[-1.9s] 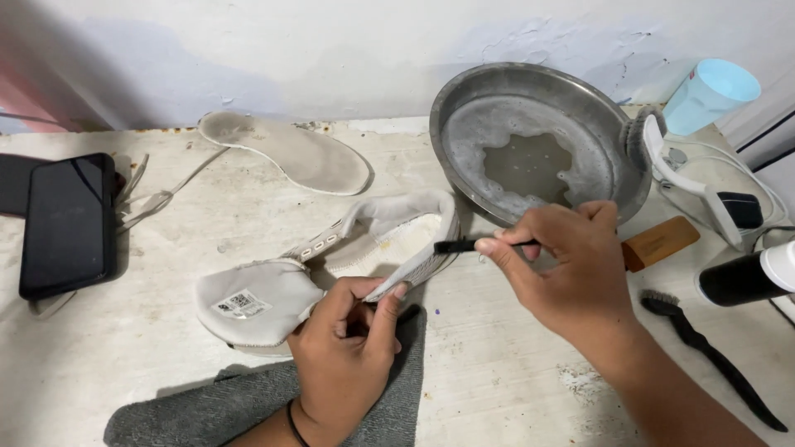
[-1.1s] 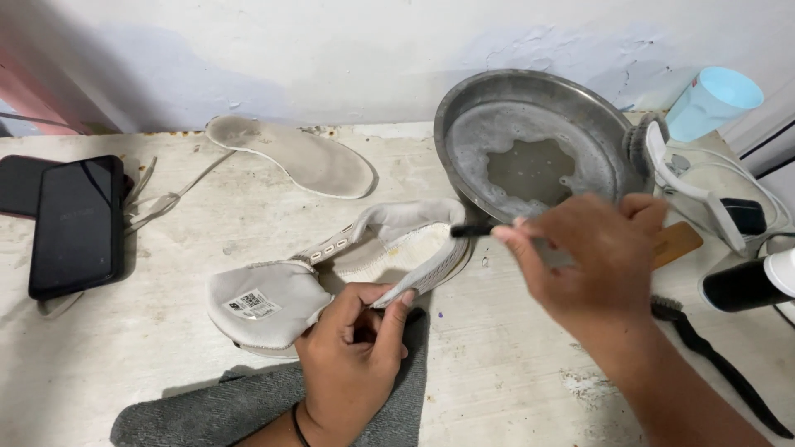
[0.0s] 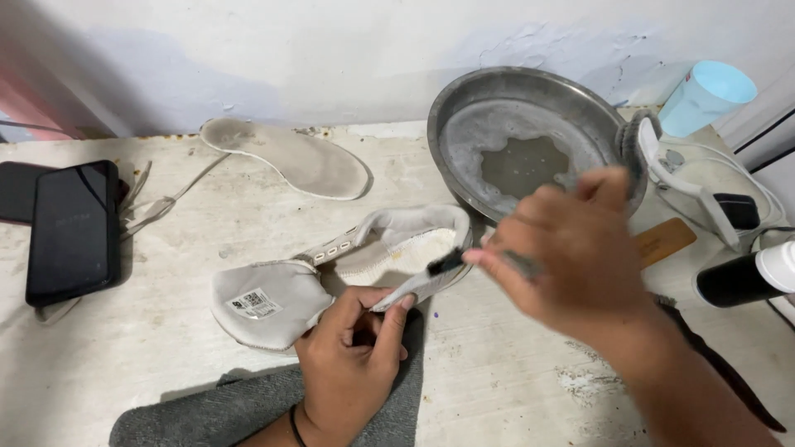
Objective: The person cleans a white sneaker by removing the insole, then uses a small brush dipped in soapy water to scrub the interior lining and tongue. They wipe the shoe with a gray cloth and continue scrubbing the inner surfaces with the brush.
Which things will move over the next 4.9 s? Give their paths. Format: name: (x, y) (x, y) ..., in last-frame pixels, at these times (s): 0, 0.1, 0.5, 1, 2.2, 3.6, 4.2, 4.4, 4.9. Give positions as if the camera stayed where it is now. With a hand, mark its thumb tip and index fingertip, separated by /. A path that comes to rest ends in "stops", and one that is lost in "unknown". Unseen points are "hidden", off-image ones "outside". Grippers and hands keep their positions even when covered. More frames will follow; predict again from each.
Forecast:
small black toothbrush-style brush: (503, 255) (509, 237) (491, 251) (481, 258) (458, 270) (439, 294) (454, 284) (457, 279) (469, 271)
right hand: (473, 233)/(519, 244) (467, 250)/(509, 256) (453, 265)/(481, 263) (446, 263)/(474, 267) (421, 273)/(466, 297) (411, 303)/(450, 297) (412, 293)/(464, 304) (418, 295)/(463, 296) (443, 273)/(477, 275)

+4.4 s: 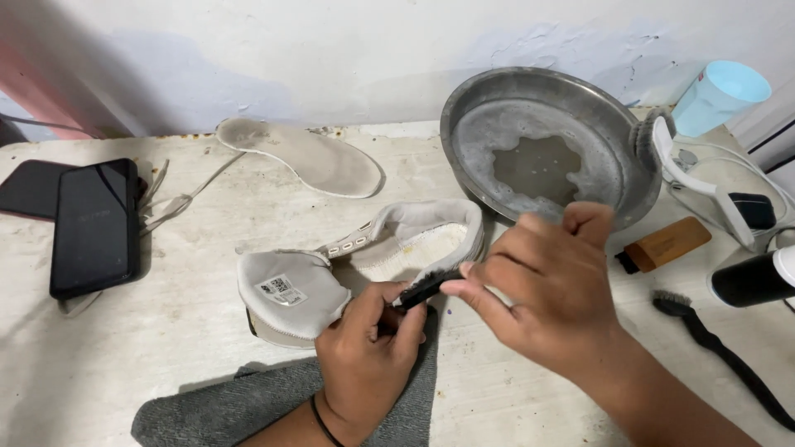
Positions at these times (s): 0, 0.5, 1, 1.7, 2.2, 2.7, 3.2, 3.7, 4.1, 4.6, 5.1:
small black toothbrush-style brush: (472, 273) (483, 266) (490, 265) (500, 260) (504, 259) (498, 251) (511, 247) (532, 238) (534, 224) (527, 217) (521, 201)
right hand: (433, 289)/(477, 290) (457, 268)/(492, 270) (463, 269)/(495, 274) (471, 261)/(507, 267) (468, 267)/(497, 273) (458, 271)/(482, 266) (472, 257)/(504, 262) (510, 224)/(539, 237) (501, 214)/(549, 229) (495, 229)/(538, 220) (498, 212)/(537, 203)

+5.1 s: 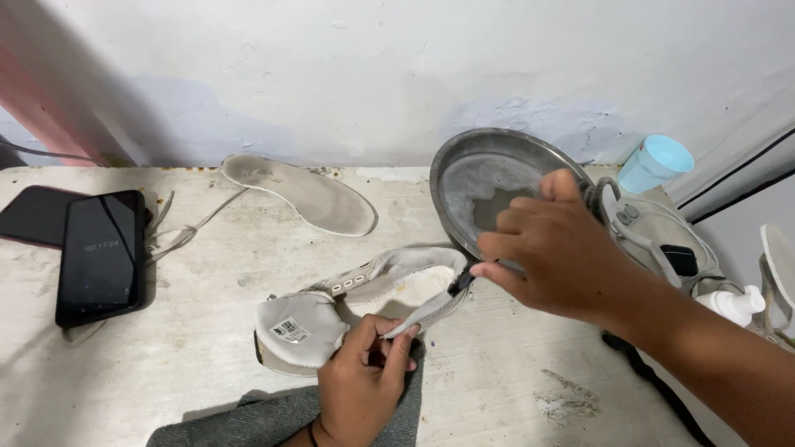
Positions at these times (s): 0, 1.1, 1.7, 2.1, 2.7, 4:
small black toothbrush-style brush: (497, 257) (486, 241) (490, 230) (502, 226) (498, 247) (473, 234)
right hand: (478, 264)/(510, 259) (471, 256)/(506, 248) (471, 263)/(501, 250) (481, 256)/(516, 241) (476, 264)/(510, 250) (460, 245)/(491, 236)

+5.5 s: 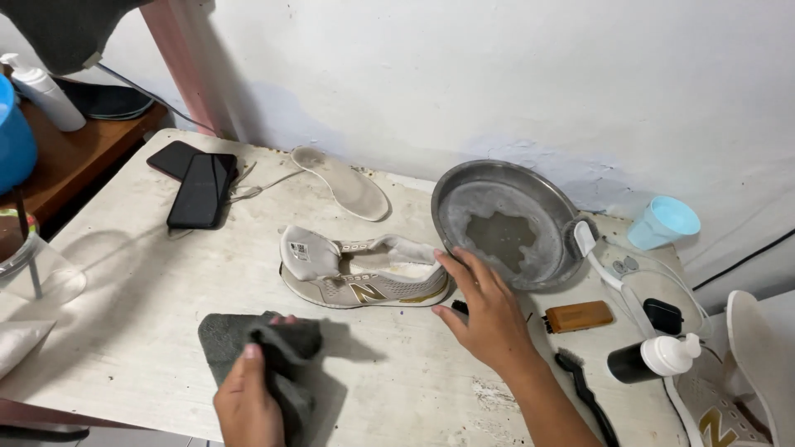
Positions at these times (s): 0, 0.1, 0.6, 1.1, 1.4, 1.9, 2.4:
white sneaker: (365, 273) (366, 271) (354, 249) (351, 267) (351, 280) (363, 300) (360, 298)
gray cloth: (267, 360) (259, 356) (330, 319) (348, 348) (332, 362) (302, 331) (293, 317)
left hand: (257, 346)/(278, 328) (223, 344)/(246, 328) (369, 310)/(383, 286) (377, 301)/(353, 306) (412, 358)/(382, 329) (287, 359)/(284, 315) (323, 358)/(326, 327)
right hand: (435, 307)/(441, 255) (422, 304)/(428, 264) (416, 336)/(408, 308) (416, 332)/(415, 311) (398, 355)/(412, 321) (377, 376)/(404, 331) (343, 376)/(414, 292)

